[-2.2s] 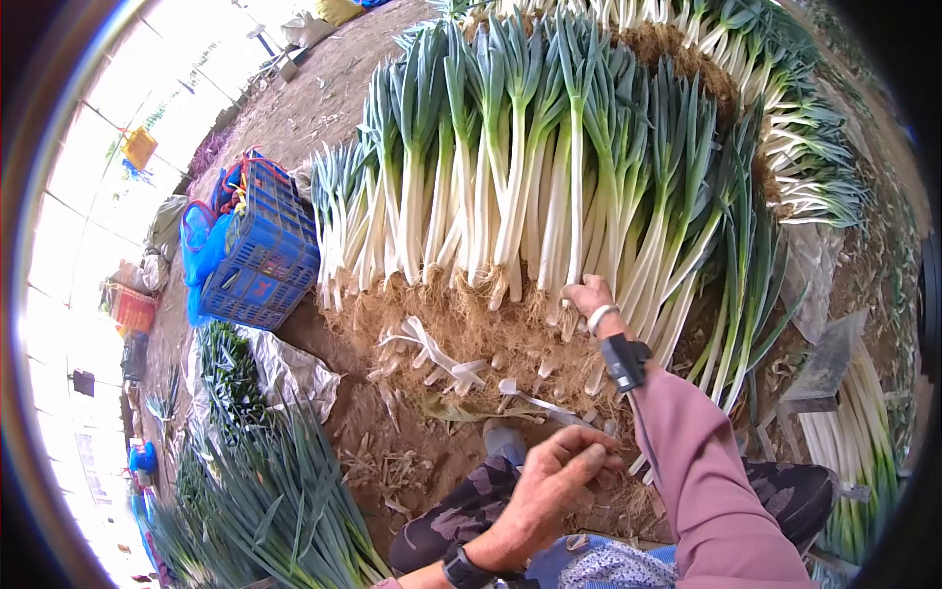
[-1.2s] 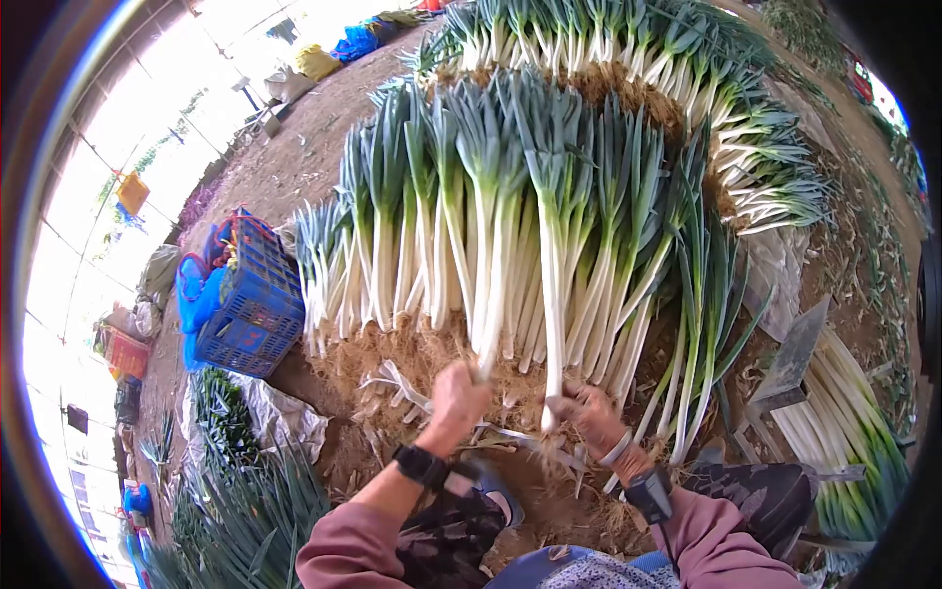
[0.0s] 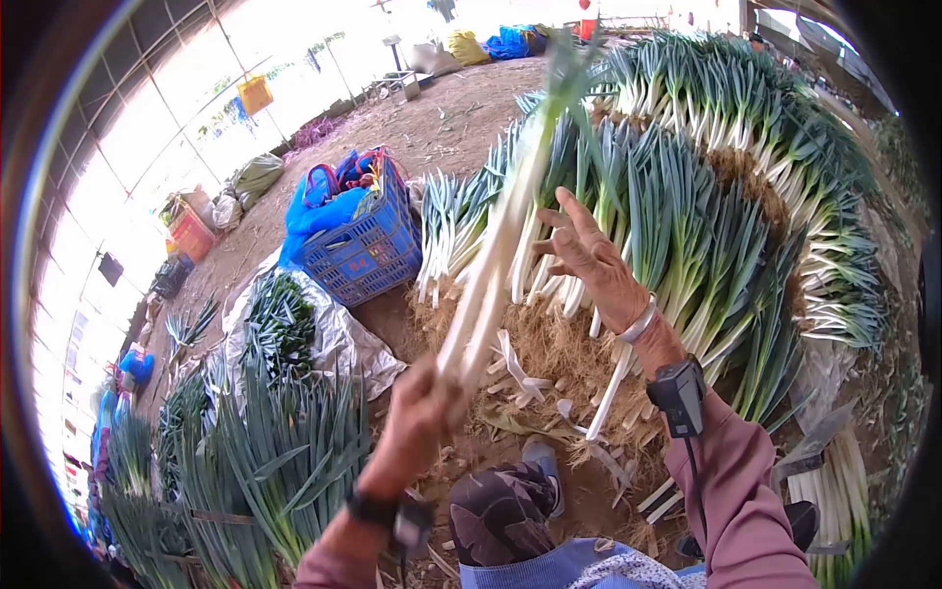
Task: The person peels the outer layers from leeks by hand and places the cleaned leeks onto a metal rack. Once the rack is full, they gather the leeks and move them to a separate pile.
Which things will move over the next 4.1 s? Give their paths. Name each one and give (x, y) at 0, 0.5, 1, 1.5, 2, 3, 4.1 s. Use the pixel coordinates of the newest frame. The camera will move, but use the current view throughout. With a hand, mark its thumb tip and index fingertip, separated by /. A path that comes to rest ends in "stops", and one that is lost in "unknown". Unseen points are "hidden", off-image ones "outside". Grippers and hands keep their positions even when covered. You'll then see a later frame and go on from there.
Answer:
pair of leeks: (515, 199) (673, 292) (673, 292) (673, 292) (673, 292) (673, 292) hidden
small bunch of leeks: hidden hidden (719, 308) (719, 308) (716, 314) (742, 426) (824, 505)
left hand: (456, 373)/(464, 370) (642, 379)/(641, 355) (708, 476)/(713, 456) (696, 489)/(709, 463) (692, 495)/(705, 469) (682, 520)/(680, 491) outside
right hand: (569, 239)/(564, 206) (659, 433)/(654, 431) (694, 444)/(689, 446) (673, 367)/(690, 362) (672, 370)/(703, 365) (677, 506)/(661, 503) (815, 451)/(806, 428)

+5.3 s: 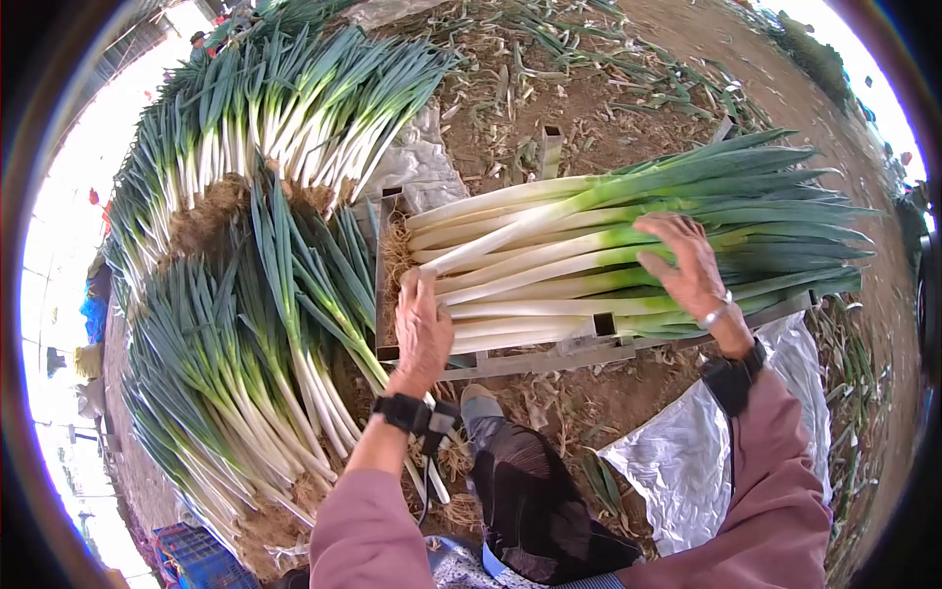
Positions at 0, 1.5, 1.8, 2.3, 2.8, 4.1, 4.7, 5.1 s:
small bunch of leeks: (589, 243) (596, 248) (598, 265) stops
peeled leek: (581, 203) (579, 202) (578, 211) (598, 268) (610, 313) (605, 309) (615, 317) (623, 316)
left hand: (437, 312)/(436, 275) (492, 335)/(468, 291) (491, 340)/(465, 293) (444, 330)/(416, 291) (459, 350)/(459, 325) (422, 342)/(435, 323) (430, 345)/(441, 331) (452, 355)/(457, 327)
right hand: (643, 257)/(642, 225) (594, 211)/(587, 186) (617, 200)/(598, 188) (668, 273)/(661, 244) (643, 321)/(631, 285) (665, 310)/(660, 282) (668, 320)/(667, 283) (676, 348)/(678, 329)

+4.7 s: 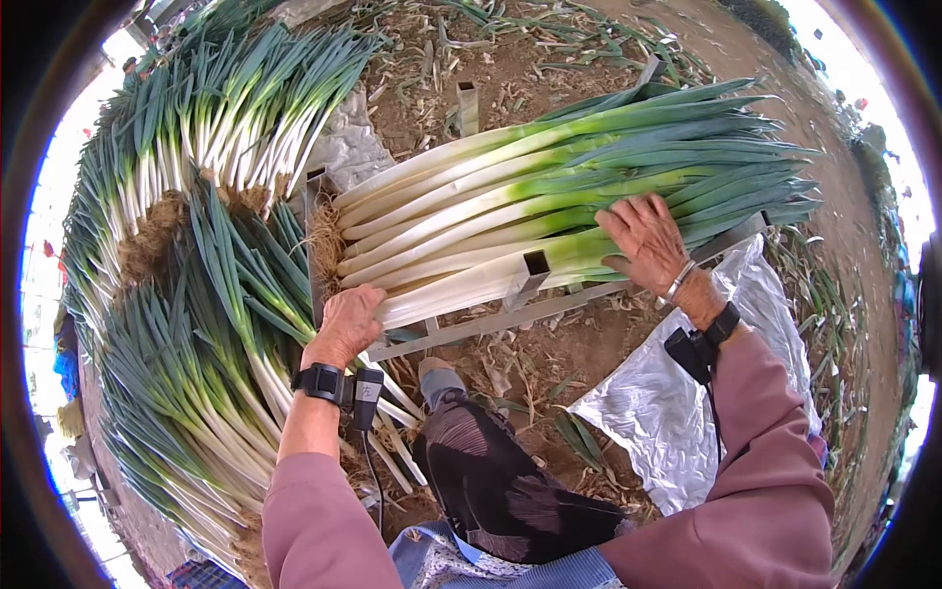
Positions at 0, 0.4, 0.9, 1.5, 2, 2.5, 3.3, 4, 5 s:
left hand: (369, 319)/(379, 303) (392, 325)/(393, 296) (396, 323)/(400, 294) (394, 317)/(402, 294) (375, 320)/(382, 310) (380, 325)/(380, 310) (399, 324)/(388, 286) (415, 323)/(385, 285) (397, 282)/(370, 262)
right hand: (611, 257)/(604, 219) (623, 283)/(622, 262) (616, 279)/(617, 241) (604, 264)/(602, 233) (606, 268)/(598, 231) (504, 246)/(498, 236) (503, 239)/(487, 223) stops

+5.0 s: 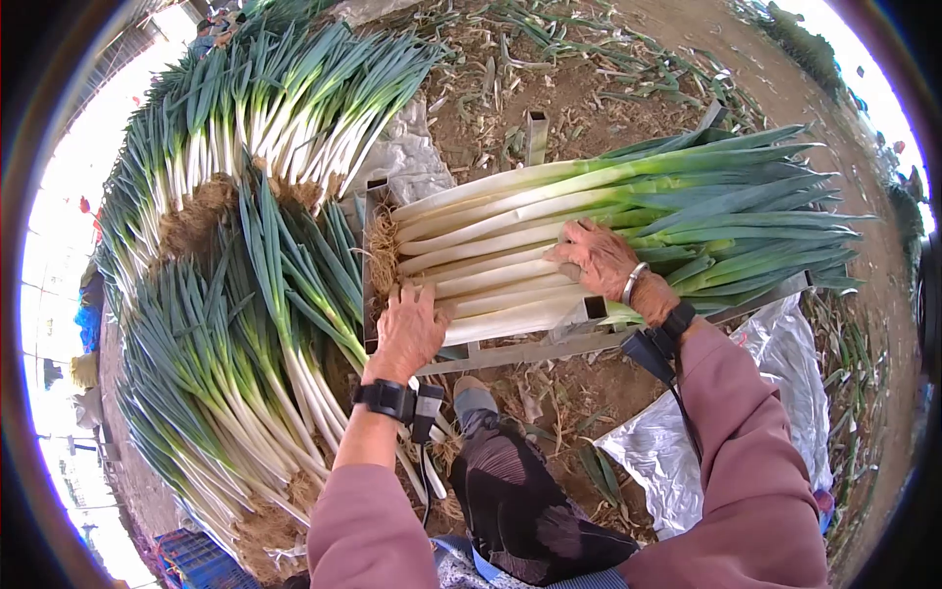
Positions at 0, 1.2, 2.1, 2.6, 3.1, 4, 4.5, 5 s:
thick peeled leek: hidden hidden (352, 354) (379, 344) (310, 416) outside outside outside
peeled leek: hidden hidden (330, 369) (330, 369) (319, 410) outside outside outside
left hand: (452, 304)/(426, 280) (376, 405)/(359, 367) (329, 581)/(313, 559) (322, 582)/(313, 559) (314, 564)/(299, 547) outside outside outside
right hand: (564, 272)/(553, 255) (544, 240)/(535, 198) (361, 409)/(356, 390) (408, 409)/(415, 373) (331, 473)/(353, 448) (302, 537)/(302, 537) outside outside

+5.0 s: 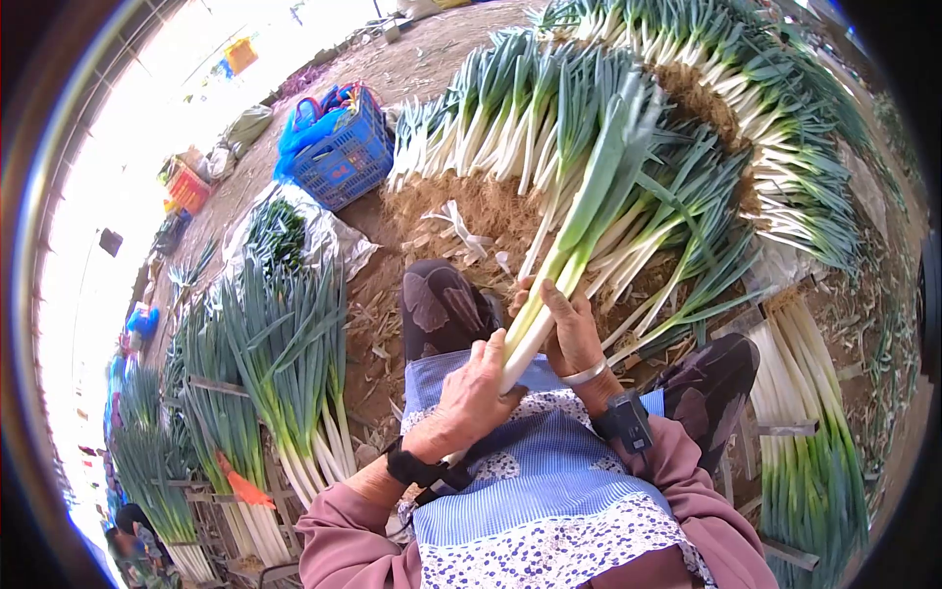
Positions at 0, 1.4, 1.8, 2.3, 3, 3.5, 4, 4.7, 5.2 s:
thick peeled leek: (556, 265) (472, 290) (538, 292) (838, 379) (814, 450) (803, 436) (803, 436) (803, 436) (813, 438)
peeled leek: (571, 280) (506, 318) (553, 308) (828, 389) (810, 447) (817, 431) (836, 419) (831, 410) (831, 410)
left hand: (524, 389)/(503, 341) (420, 410)/(435, 406) (467, 462)/(475, 386) (675, 326)/(732, 282) (786, 353)/(801, 352) (792, 327)/(799, 325) (804, 314)/(817, 309) (785, 323)/(790, 323) (795, 360)/(814, 350)
right hand: (548, 281)/(541, 268) (492, 299)/(492, 296) (588, 251)/(545, 245) unknown

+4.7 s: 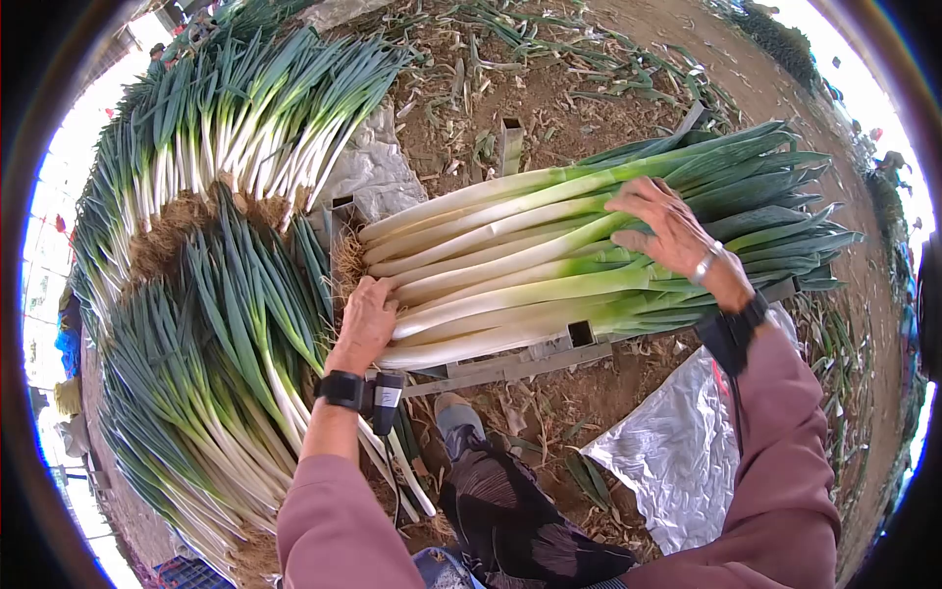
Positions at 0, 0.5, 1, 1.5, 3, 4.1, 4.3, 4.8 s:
thick peeled leek: (589, 284) (595, 271) (564, 239) (539, 145) (558, 166) (550, 167) (546, 166) (534, 170)
left hand: (388, 301)/(390, 286) (443, 324)/(435, 283) (456, 309)/(441, 286) (406, 215)/(405, 185) (404, 266)/(397, 216) (395, 225)/(399, 207) stops
right hand: (618, 248)/(617, 214) (656, 285)/(641, 250) (619, 239)/(594, 190) (595, 129)/(559, 109) (720, 156)/(734, 137) (685, 121)/(697, 111) (668, 120)/(680, 94) (555, 181)/(551, 144)

